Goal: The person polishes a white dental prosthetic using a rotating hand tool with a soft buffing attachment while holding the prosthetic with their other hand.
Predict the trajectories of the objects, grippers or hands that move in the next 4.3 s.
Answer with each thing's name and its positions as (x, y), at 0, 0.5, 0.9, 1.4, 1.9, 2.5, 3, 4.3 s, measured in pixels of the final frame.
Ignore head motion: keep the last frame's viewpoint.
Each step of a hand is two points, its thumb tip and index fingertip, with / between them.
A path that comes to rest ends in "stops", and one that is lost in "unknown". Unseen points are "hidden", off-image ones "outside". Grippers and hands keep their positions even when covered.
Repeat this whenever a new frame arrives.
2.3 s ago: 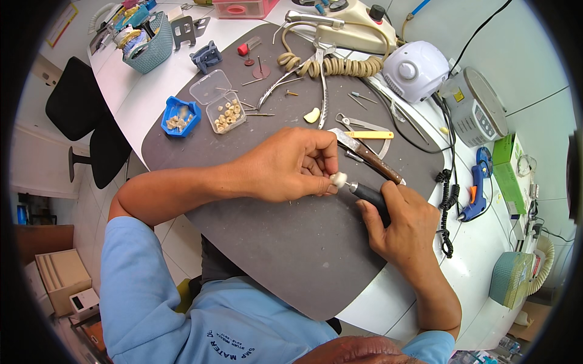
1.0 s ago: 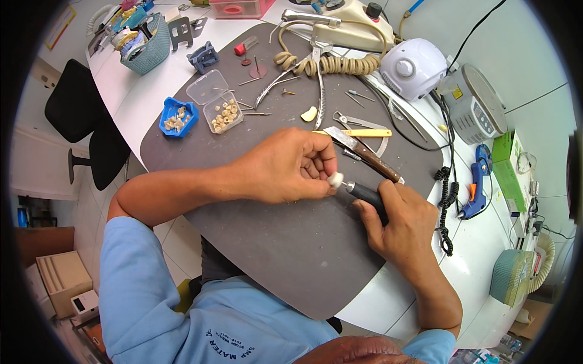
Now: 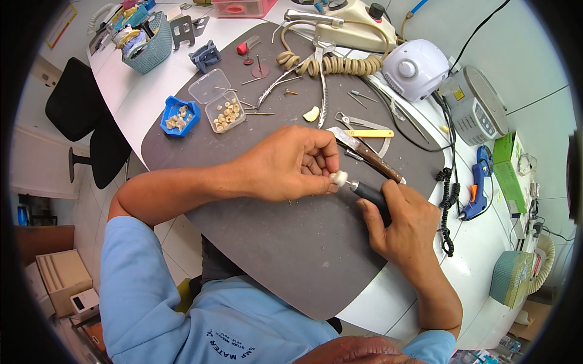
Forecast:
left hand: (335, 189)/(331, 174) (333, 189)/(330, 172) (332, 187)/(330, 172) (330, 178)/(330, 167) (325, 182)/(325, 172) (321, 183)/(321, 177) stops

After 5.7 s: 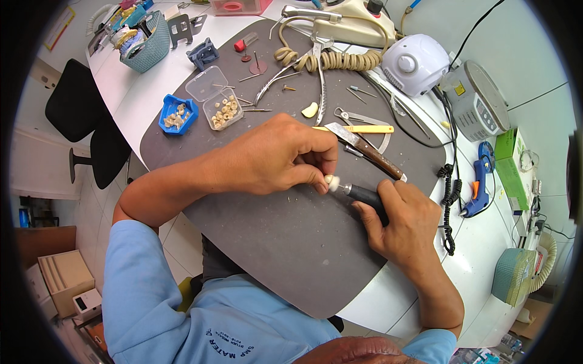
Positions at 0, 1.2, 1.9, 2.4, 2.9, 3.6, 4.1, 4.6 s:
left hand: (321, 181)/(320, 174) (328, 192)/(323, 180) (324, 189)/(324, 179) stops

